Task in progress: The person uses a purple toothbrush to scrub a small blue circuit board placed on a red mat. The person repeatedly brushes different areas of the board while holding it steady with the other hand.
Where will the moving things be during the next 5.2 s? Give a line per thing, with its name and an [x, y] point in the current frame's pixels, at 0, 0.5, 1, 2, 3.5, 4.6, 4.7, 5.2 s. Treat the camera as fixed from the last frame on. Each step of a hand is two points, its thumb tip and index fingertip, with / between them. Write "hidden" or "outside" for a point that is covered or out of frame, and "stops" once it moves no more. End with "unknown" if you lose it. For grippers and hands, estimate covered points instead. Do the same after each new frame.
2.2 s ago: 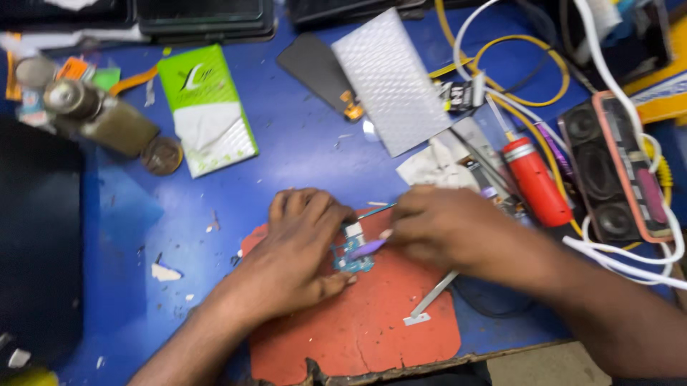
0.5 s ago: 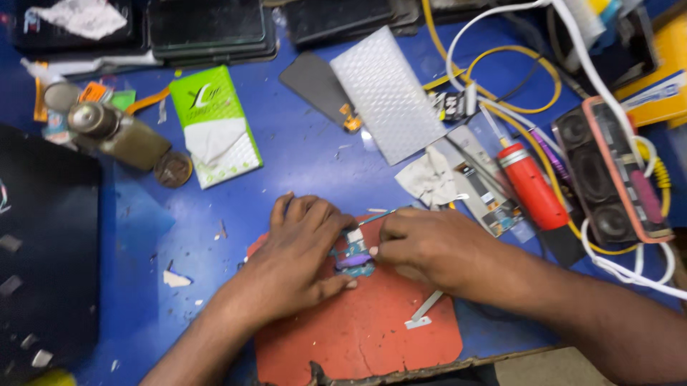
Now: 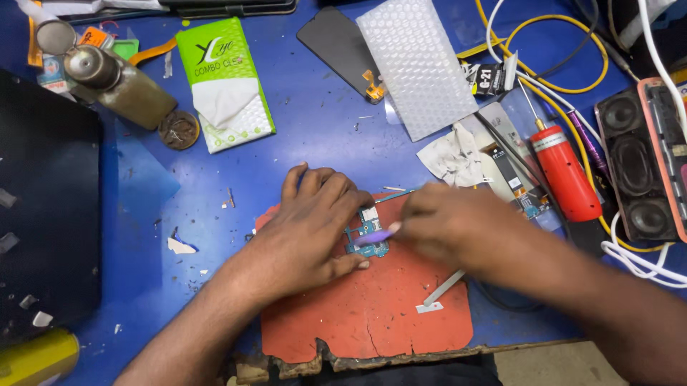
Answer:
purple toothbrush: [377, 237] [387, 237] [381, 240] [366, 237] [385, 221] [379, 229] [363, 236] [379, 236]
small blue circuit board: [367, 238] [367, 236] [370, 231] [368, 223] [369, 229] [361, 234] [362, 232] [360, 251]
left hand: [364, 269]/[369, 201] [363, 268]/[368, 200] [364, 265]/[371, 198] [362, 255]/[371, 189] [361, 252]/[367, 189] [355, 262]/[362, 194] [356, 264]/[363, 195] [352, 279]/[359, 211]

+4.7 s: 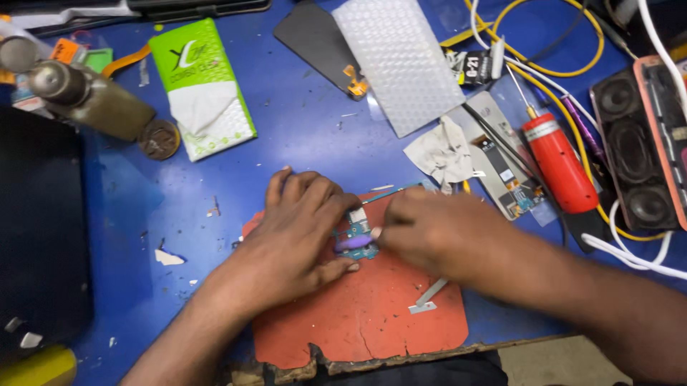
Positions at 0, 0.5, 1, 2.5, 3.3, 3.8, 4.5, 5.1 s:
purple toothbrush: [359, 242] [379, 238] [386, 225] [361, 249] [365, 250] [376, 244] [366, 255] [380, 242]
small blue circuit board: [357, 238] [356, 257] [353, 253] [358, 243] [362, 245] stops
left hand: [353, 271]/[357, 200] [349, 286]/[354, 216] [350, 284]/[349, 218] [351, 275]/[358, 209] [354, 277]/[360, 212] [356, 279]/[361, 213] stops
right hand: [402, 252]/[391, 242] [421, 253]/[404, 236] [419, 232]/[397, 223] [416, 259]/[398, 246] [417, 260]/[400, 245] [412, 259]/[391, 240] [415, 265]/[396, 250] [413, 256]/[395, 243]

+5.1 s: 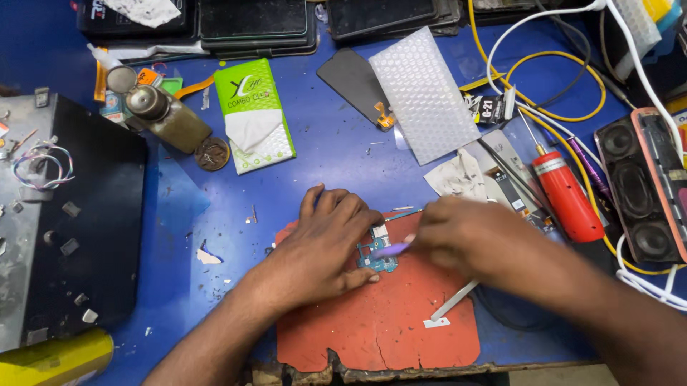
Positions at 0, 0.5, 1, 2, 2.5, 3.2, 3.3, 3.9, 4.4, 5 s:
purple toothbrush: [395, 249] [384, 253] [388, 254] [405, 223] [400, 250] [393, 245] [380, 253] [466, 176] [468, 144] [209, 96]
small blue circuit board: [376, 253] [381, 245] [380, 247] [379, 250] [377, 263] [375, 257] [375, 257] [374, 250] [357, 238] [370, 252]
left hand: [373, 282]/[379, 218] [375, 277]/[382, 216] [372, 278]/[382, 215] [372, 279]/[381, 213] [372, 286]/[374, 228] [364, 283]/[373, 220] [365, 283]/[374, 219] [363, 271]/[372, 219] [349, 214]/[355, 206] [375, 275]/[384, 230]
right hand: [425, 263]/[409, 250] [424, 263]/[409, 252] [426, 259]/[412, 248] [432, 231]/[426, 214] [431, 246]/[420, 233] [426, 258]/[418, 245] [422, 260]/[419, 248] [472, 184]/[473, 171] [477, 156]/[483, 138] [261, 108]/[246, 99]

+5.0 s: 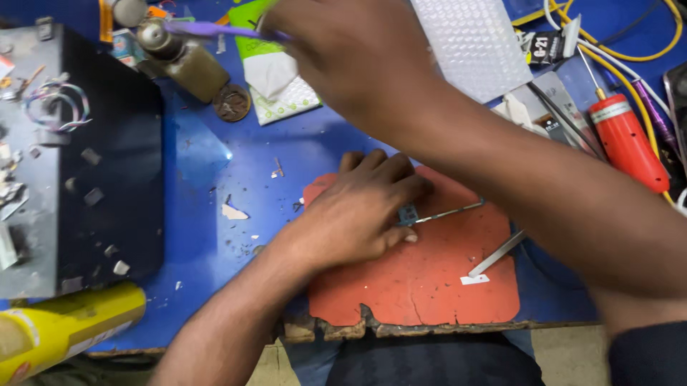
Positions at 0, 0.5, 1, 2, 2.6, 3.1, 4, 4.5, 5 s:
purple toothbrush: [242, 31] [191, 36] [258, 6] [453, 187] [440, 182] [447, 186] [431, 196] [440, 186] [434, 191]
left hand: [412, 240]/[424, 193] [404, 237]/[416, 178] [406, 249]/[411, 182] [398, 242]/[401, 179] [400, 242]/[397, 179] [398, 242]/[397, 183] [400, 242]/[397, 181] [398, 242]/[397, 181] [402, 247]/[399, 184]
right hand: [299, 48]/[283, 36] [248, 22]/[236, 27] [325, 28]/[310, 7] [478, 187]/[465, 174] [477, 187]/[472, 173] [473, 195]/[466, 183] [466, 201]/[455, 187] [464, 198]/[466, 188] [475, 199]/[462, 188]

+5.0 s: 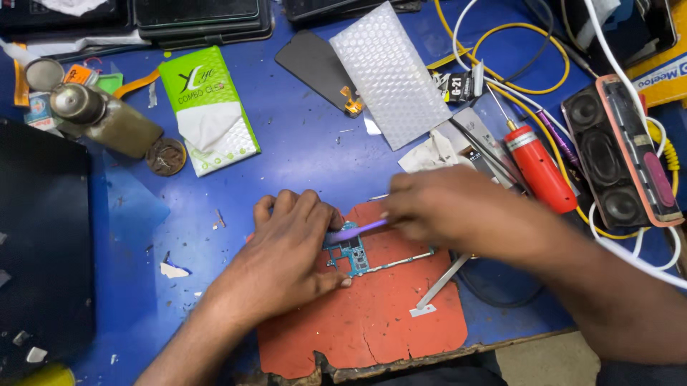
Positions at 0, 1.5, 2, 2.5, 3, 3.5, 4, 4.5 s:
purple toothbrush: [367, 227] [381, 222] [368, 231] [364, 236] [365, 238] [364, 234] [364, 250] [367, 232]
left hand: [343, 286]/[333, 224] [343, 289]/[330, 226] [344, 290]/[331, 227] [343, 291]/[329, 227] [355, 383]/[331, 324] outside outside [349, 306]/[344, 276]
right hand: [404, 231]/[392, 221] [405, 231]/[394, 217] [408, 232]/[399, 223] [404, 237]/[396, 227] [398, 240]/[390, 232] [393, 239]/[391, 227] [393, 253]/[391, 239] [391, 241]/[383, 229]

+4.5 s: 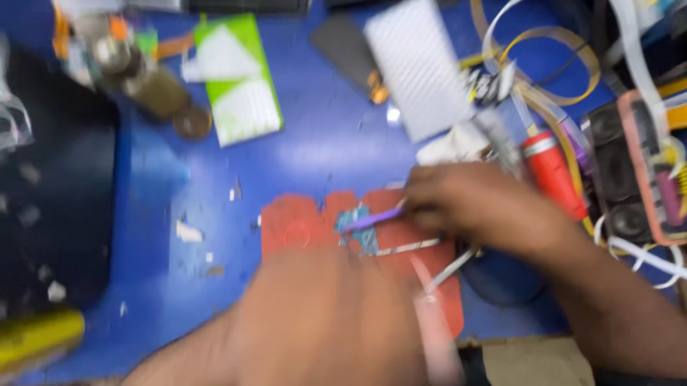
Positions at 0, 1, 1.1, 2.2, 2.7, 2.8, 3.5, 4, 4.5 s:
purple toothbrush: [381, 217] [374, 222] [388, 219] [374, 240] [403, 189] [404, 190] [397, 202] [397, 202] [385, 212]
left hand: [367, 277]/[364, 248] [362, 267]/[356, 204] [361, 269]/[357, 206] [360, 270]/[359, 201] [353, 266]/[359, 205] [352, 267]/[364, 207] [350, 261]/[369, 204] [351, 261]/[366, 206] [345, 262]/[364, 208]
right hand: [405, 227]/[397, 215] [414, 229]/[415, 219] [421, 231]/[410, 220] [415, 238]/[411, 227] [438, 184]/[429, 171] [437, 178]/[429, 173] [413, 192]/[406, 187] stops

